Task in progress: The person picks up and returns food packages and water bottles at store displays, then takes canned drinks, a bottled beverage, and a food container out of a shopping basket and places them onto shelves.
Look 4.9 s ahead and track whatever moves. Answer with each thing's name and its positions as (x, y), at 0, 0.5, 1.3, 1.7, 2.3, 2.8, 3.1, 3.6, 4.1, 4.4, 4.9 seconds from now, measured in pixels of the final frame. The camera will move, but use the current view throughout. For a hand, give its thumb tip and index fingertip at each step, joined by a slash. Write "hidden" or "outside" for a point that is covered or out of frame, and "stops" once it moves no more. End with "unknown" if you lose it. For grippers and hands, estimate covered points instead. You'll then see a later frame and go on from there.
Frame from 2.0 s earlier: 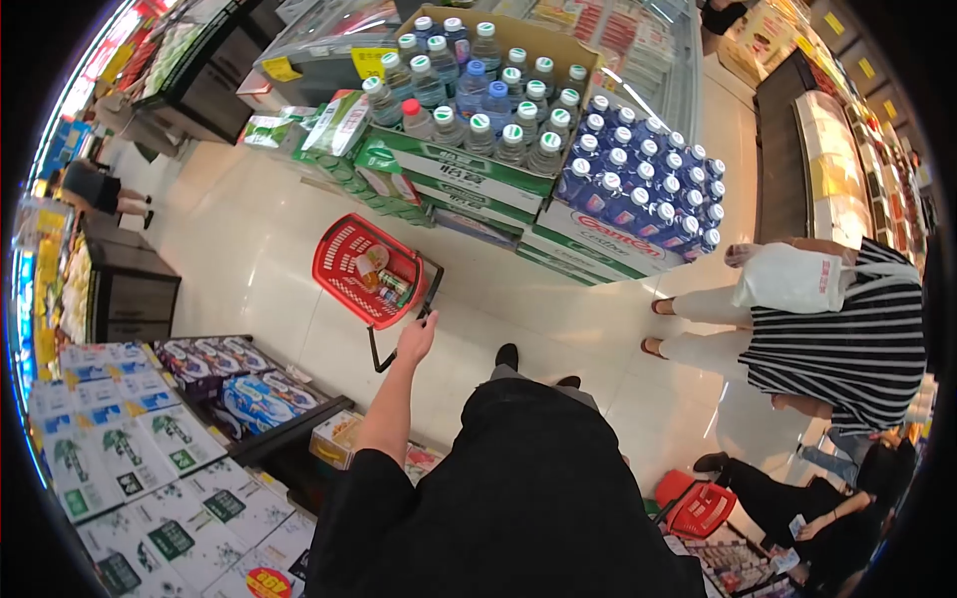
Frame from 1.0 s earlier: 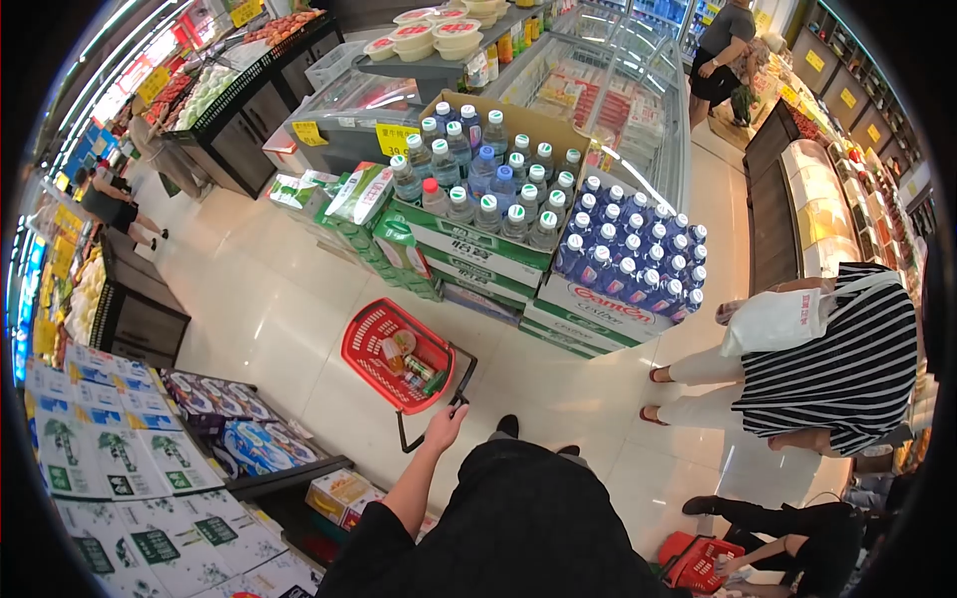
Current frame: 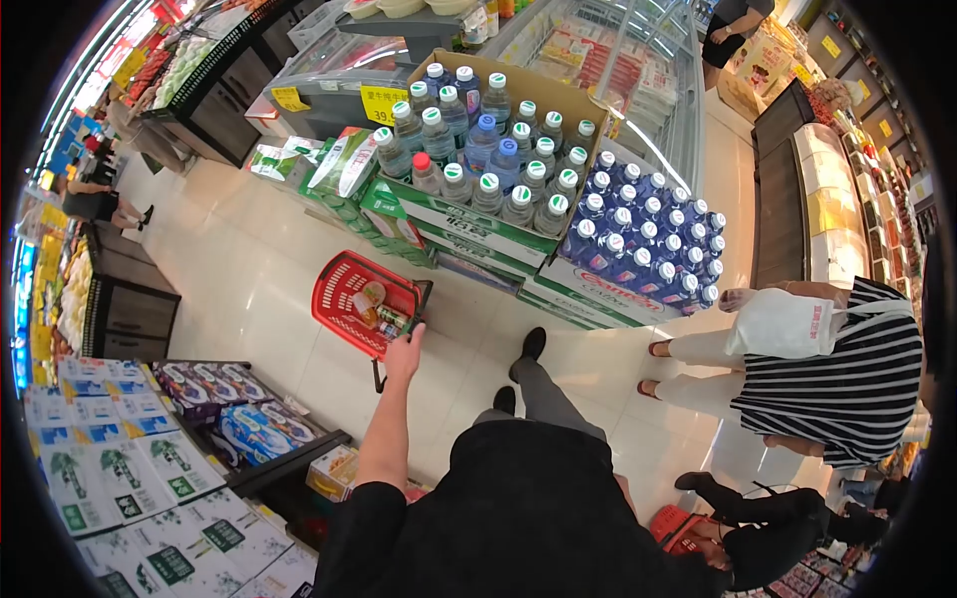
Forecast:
clear water bottle with green label: (519, 205) (519, 205) (519, 205) (490, 196) (500, 232) (504, 208) (508, 213) (504, 203) (515, 221) (514, 221) (514, 190)
left hand: (422, 326)/(413, 341) (384, 263)/(385, 294) (411, 302)/(408, 323) (397, 302)/(398, 315) (439, 219)/(467, 231) (462, 226)/(466, 213) (481, 254)/(456, 193) (468, 234)/(462, 203) (474, 249)/(465, 198) (474, 246)/(474, 213) (445, 235)/(438, 198)
right hand: (606, 473)/(604, 477) (614, 382)/(608, 386) (537, 249)/(544, 239) (471, 189)/(488, 180) (545, 177)/(540, 187) (518, 205)/(515, 190) (518, 199)/(513, 188) (528, 192)/(522, 173) (546, 185)/(531, 186) (547, 181)/(530, 174) (505, 171)/(520, 164)

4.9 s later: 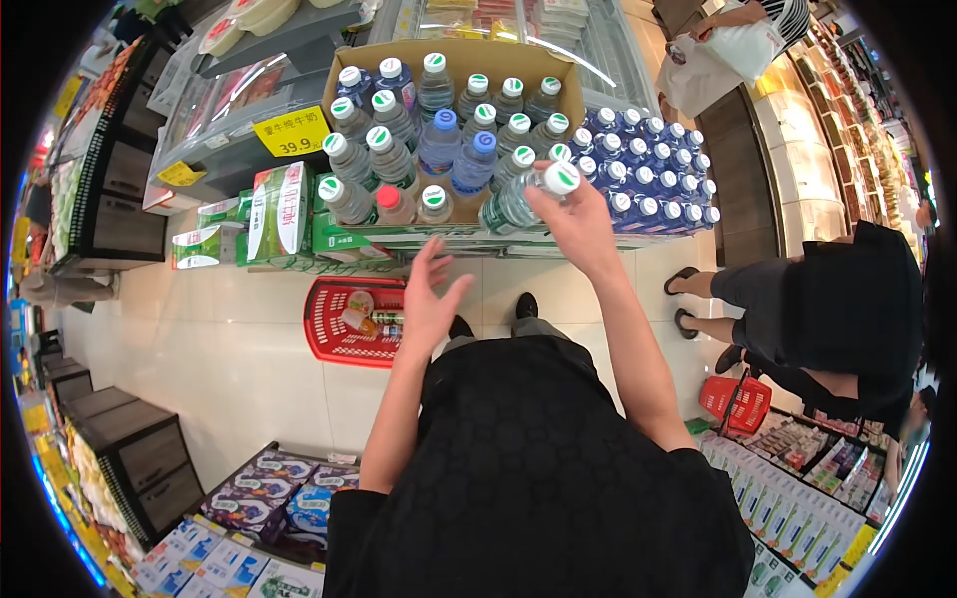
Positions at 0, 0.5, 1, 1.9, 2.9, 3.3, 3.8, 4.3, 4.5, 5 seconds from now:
red shopping basket with black handles: (365, 320) (365, 320) (365, 320) (365, 320) (363, 322) (365, 319) (366, 323) (397, 336) (418, 340) (465, 341)
clear water bottle with green label: (525, 199) (468, 209) (473, 209) (481, 209) stops
clear water bottle with green label: (435, 205) (435, 205) (431, 203) (476, 233) (425, 203) (431, 202) (456, 217) (456, 217) hidden hidden
left hand: (468, 279)/(436, 237) (405, 301)/(396, 283) (407, 286)/(401, 267) (399, 237)/(441, 270) (388, 314)/(382, 331) (398, 318)/(408, 346) (416, 335)/(422, 362) (508, 371)/(508, 395) (539, 371)/(538, 394) (620, 339)/(621, 363)
right hand: (530, 195)/(536, 175) (460, 218)/(470, 191) (425, 210)/(434, 178) (523, 176)/(521, 193) (420, 205)/(434, 187) (420, 219)/(442, 184) (618, 364)/(620, 361) (625, 476)/(619, 476) (634, 478)/(629, 478) (677, 450)/(670, 451)

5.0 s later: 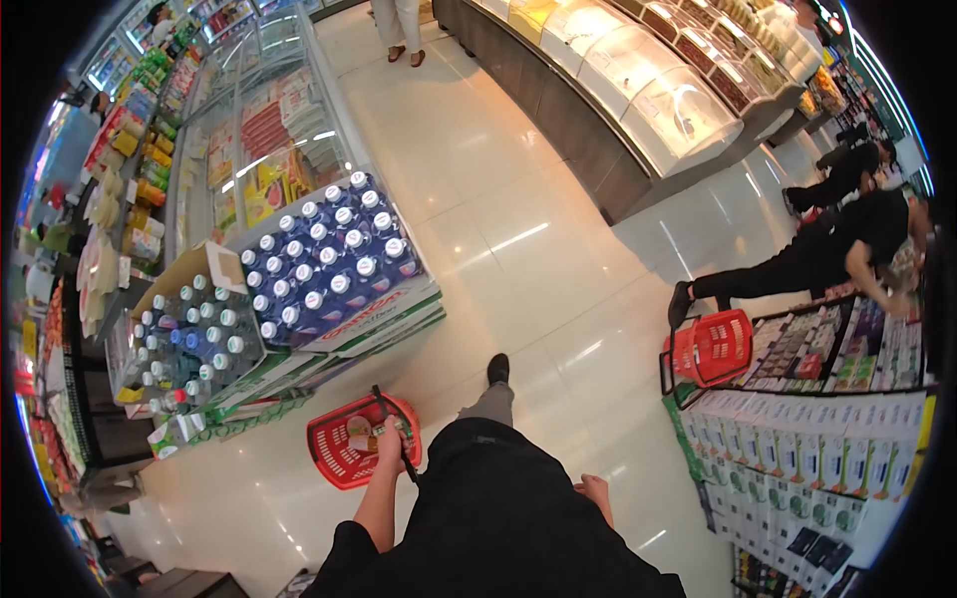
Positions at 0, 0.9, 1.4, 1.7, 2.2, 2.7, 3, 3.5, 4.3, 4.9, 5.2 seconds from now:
red shopping basket with black handles: (363, 441) (412, 388) (478, 342) (489, 305) (475, 291) (476, 227) (469, 203) (458, 216) (451, 201) stops
blue Ganten water bottle: (362, 188) (362, 188) (362, 188) (362, 188) (362, 188) (362, 188) (362, 188) (362, 188) (362, 188) (359, 175) (314, 62)
left hand: (390, 415)/(399, 437) (487, 370)/(495, 389) (532, 295)/(548, 315) (527, 251)/(553, 261) (522, 219)/(544, 228) (471, 159)/(486, 168) (439, 145)/(457, 139) (427, 153)/(439, 142) (399, 149)/(410, 158) (348, 167)/(355, 176) (314, 53)/(314, 57)
right hand: (583, 476)/(580, 477) (643, 303)/(641, 300) (645, 196)/(645, 202) (617, 186)/(616, 185) (544, 125)/(548, 128) (466, 68)/(470, 71) (436, 73)/(439, 75) (400, 85)/(404, 88) (340, 96)/(337, 102) (324, 95)/(321, 102) (327, 86)/(311, 107)

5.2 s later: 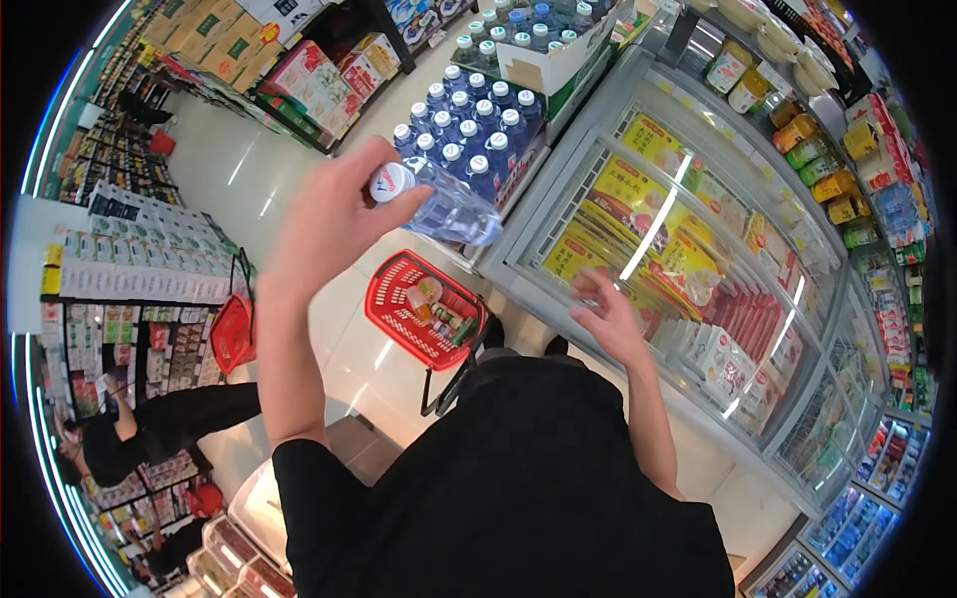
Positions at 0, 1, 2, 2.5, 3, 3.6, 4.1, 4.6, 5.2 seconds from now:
blue Ganten water bottle: (438, 203) (542, 297) (534, 256) (538, 250) (520, 240) (413, 205) (434, 209) (441, 216) (443, 219)
left hand: (409, 189)/(384, 173) (467, 220)/(557, 218) (516, 230)/(535, 216) (478, 191)/(544, 197) (515, 237)/(513, 210) (428, 208)/(400, 182) (447, 217)/(421, 189) (467, 198)/(449, 171) (483, 216)/(470, 184)
right hand: (574, 311)/(582, 274) (621, 346)/(542, 357) (580, 344)/(531, 306) (601, 333)/(526, 312) (533, 321)/(518, 291) (526, 278)/(533, 261) (589, 329)/(590, 323) (605, 338)/(607, 334) (616, 344)/(617, 339)

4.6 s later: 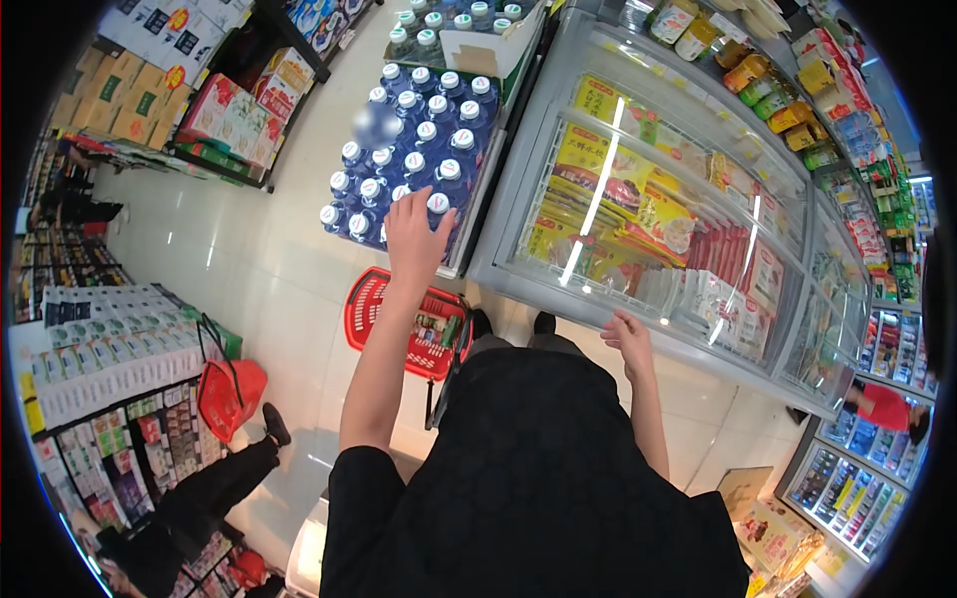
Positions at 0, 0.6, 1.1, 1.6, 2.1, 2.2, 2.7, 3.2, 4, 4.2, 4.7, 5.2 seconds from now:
blue Ganten water bottle: (441, 211) (450, 212) (541, 220) (581, 254) (582, 237) (586, 241) (552, 228) (434, 183) (445, 213) stops
left hand: (452, 214)/(426, 188) (469, 226)/(448, 195) (513, 172)/(483, 135) (519, 150)/(550, 154) (529, 139)/(543, 145) (538, 138)/(579, 143) (529, 158)/(519, 147) (446, 168)/(409, 143) (464, 221)/(441, 195) (466, 219)/(440, 194) (464, 203)/(437, 190) (462, 197)/(438, 186)
right hand: (617, 318)/(615, 312) (628, 320)/(624, 313) (599, 313)/(609, 242) (647, 308)/(594, 301) (644, 299)/(592, 285) (649, 295)/(589, 296) (627, 278)/(570, 289) (639, 276)/(617, 269) (635, 320)/(623, 319) (664, 300)/(651, 299) (722, 128)/(713, 138) (650, 104)/(637, 108)

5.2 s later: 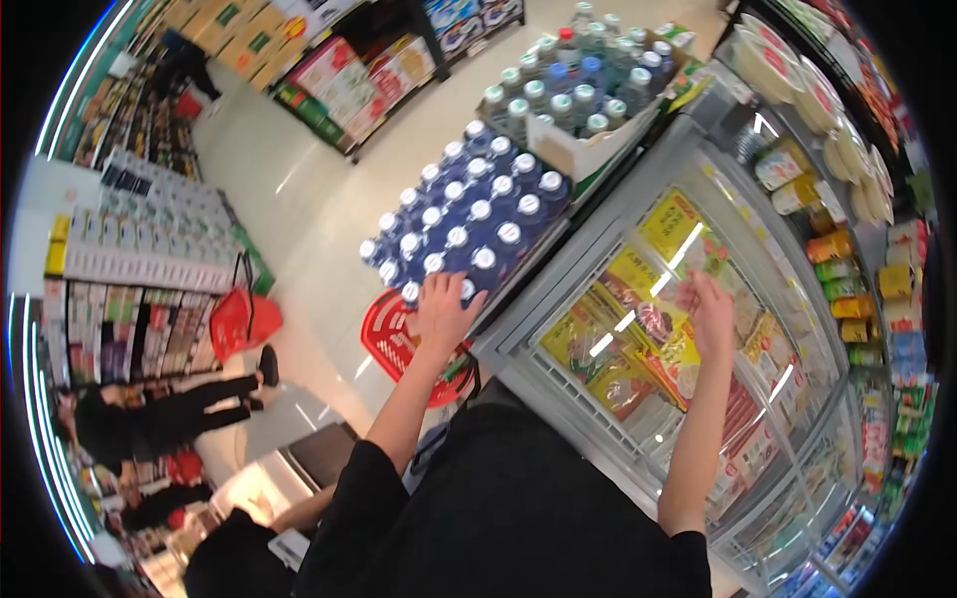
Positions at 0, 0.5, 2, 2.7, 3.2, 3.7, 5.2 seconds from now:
red shopping basket with black handles: (417, 348) (417, 348) (423, 360) (422, 361) (422, 363) (423, 367) (448, 406)
left hand: (481, 294)/(465, 276) (410, 358)/(402, 349) (435, 410)/(433, 428) (434, 406)/(430, 422) (436, 411)/(431, 424) (445, 418)/(444, 436) (487, 495)/(482, 495)
right hand: (701, 275)/(688, 271) (654, 408)/(646, 403) (582, 503)/(576, 500) (556, 530)/(548, 526) (532, 545)/(527, 541) (559, 551)/(551, 547) (600, 564)/(597, 562)

